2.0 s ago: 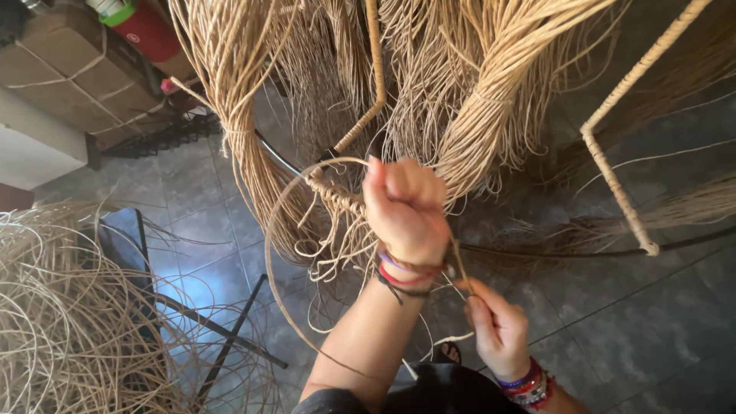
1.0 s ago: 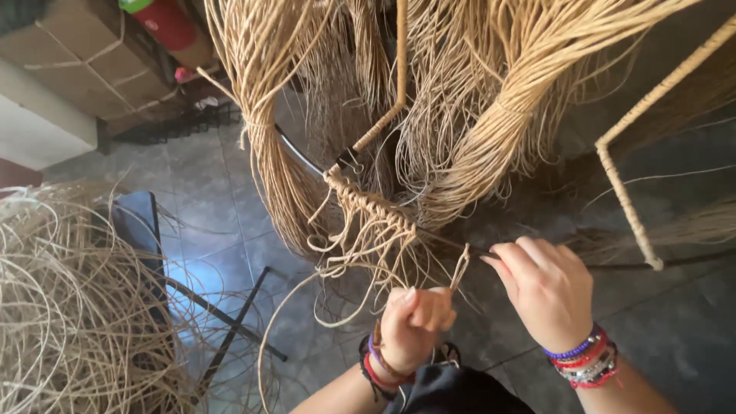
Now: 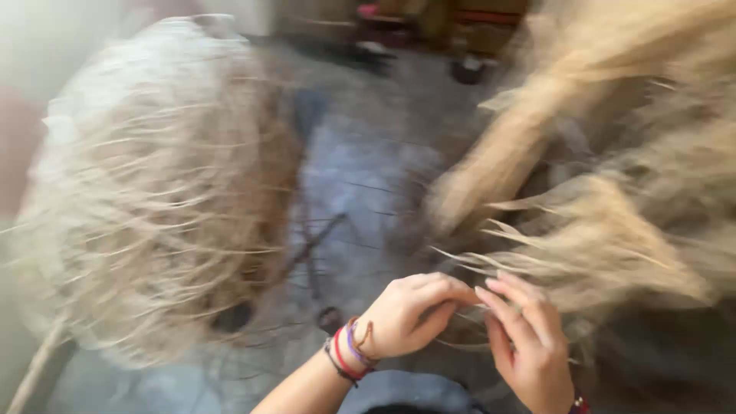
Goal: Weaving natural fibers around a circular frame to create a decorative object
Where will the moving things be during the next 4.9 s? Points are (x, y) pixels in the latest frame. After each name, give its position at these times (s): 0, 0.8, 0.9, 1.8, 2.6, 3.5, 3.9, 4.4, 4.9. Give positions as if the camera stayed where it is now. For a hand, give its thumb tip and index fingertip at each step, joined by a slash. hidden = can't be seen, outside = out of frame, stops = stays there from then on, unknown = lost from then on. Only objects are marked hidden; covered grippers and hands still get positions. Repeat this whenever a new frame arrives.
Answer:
tan fiber strand: hidden hidden hidden (235, 230) (223, 194) (223, 182) (234, 186) (275, 201) (301, 201)
left hand: (450, 308)/(473, 306) (163, 247)/(170, 237) (158, 246)/(165, 237) (206, 185)/(222, 182) (240, 208)/(262, 198) (246, 178)/(257, 192) (246, 180)/(259, 191) (235, 178)/(247, 186) (300, 198)/(310, 210)
right hand: (492, 319)/(484, 295) (222, 236)/(206, 221) (224, 233)/(209, 221) (272, 231)/(283, 238) (275, 234)/(273, 233) (313, 219)/(314, 227) (318, 219)/(320, 229) (318, 237)/(321, 249) (328, 236)/(327, 243)

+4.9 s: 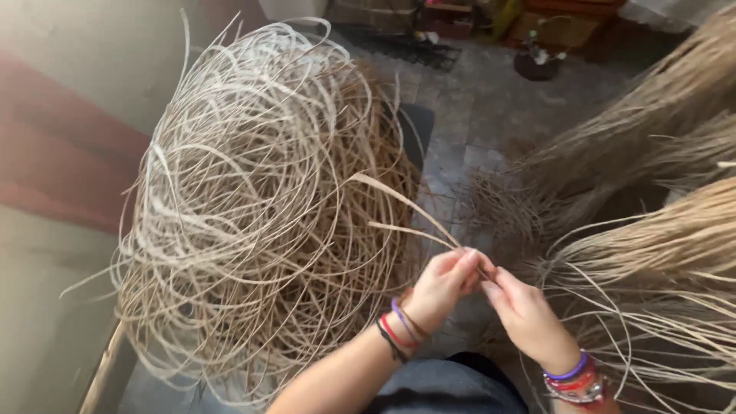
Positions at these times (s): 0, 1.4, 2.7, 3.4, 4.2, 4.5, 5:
tan fiber strand: (460, 247) outside outside outside outside outside outside
left hand: (471, 249)/(484, 264) (669, 403)/(685, 410) outside outside outside outside outside
right hand: (493, 287)/(486, 293) outside outside outside outside outside outside

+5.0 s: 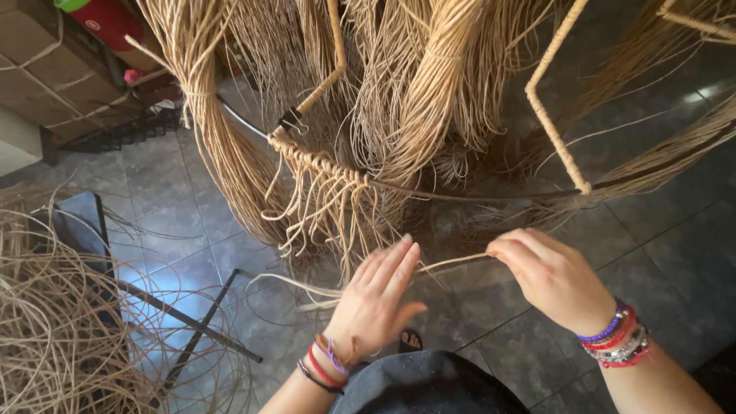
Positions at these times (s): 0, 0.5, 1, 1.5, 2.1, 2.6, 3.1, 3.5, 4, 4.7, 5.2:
tan fiber strand: (428, 268) (422, 163) (451, 226) (471, 204) (453, 221) (452, 230) (448, 226) (444, 228) (434, 237) (451, 228) (471, 245)
left hand: (421, 299)/(416, 250) (410, 253)/(429, 227) (439, 254)/(433, 257) (466, 197)/(456, 184) (452, 259)/(443, 252) (445, 258)/(450, 246) (448, 250)/(459, 258) (448, 251)/(456, 256) (438, 264)/(422, 283) (364, 206)/(371, 202) (277, 135)/(295, 122)
right hand: (502, 257)/(495, 254) (468, 172)/(464, 163) (463, 253)/(461, 235) (469, 249)/(479, 235) (458, 250)/(453, 253) (460, 246)/(455, 231) (458, 240)/(448, 229) (458, 237)/(447, 230) (442, 244)/(435, 233) (459, 240)/(458, 234) (475, 249)/(480, 245)

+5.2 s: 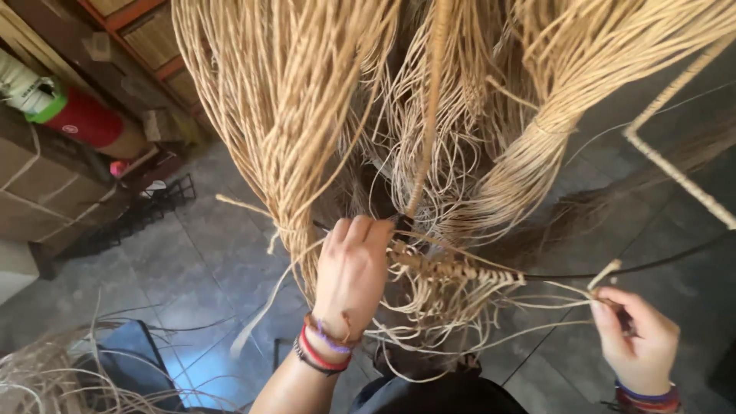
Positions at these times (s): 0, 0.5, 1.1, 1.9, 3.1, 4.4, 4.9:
tan fiber strand: (589, 297) (587, 307) (596, 304) (586, 300) (570, 300) (560, 308) (483, 231)
circular metal frame with knotted fibers: (558, 277) (539, 272) stops
left hand: (377, 243)/(392, 224) (488, 287)/(502, 277) (587, 360)/(579, 364) (592, 341)/(585, 342) (575, 338)/(567, 337) (575, 317)/(587, 335) (526, 245)/(548, 266)
right hand: (597, 301)/(600, 295) (593, 315)/(591, 309) (606, 310)/(595, 300) (601, 307)/(590, 296) (589, 306)/(573, 292) (569, 320)/(560, 310) (570, 312)/(549, 300)

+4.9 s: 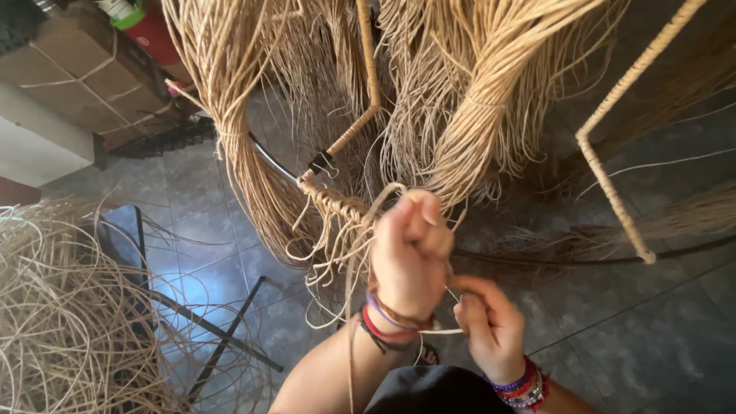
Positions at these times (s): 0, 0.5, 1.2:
tan fiber strand: (397, 190) (437, 244) (436, 273)
left hand: (411, 202)/(426, 228) (397, 183)/(419, 198) (392, 280)/(399, 320)
right hand: (469, 299)/(457, 284) (461, 299)/(447, 284) (468, 277)/(473, 253)

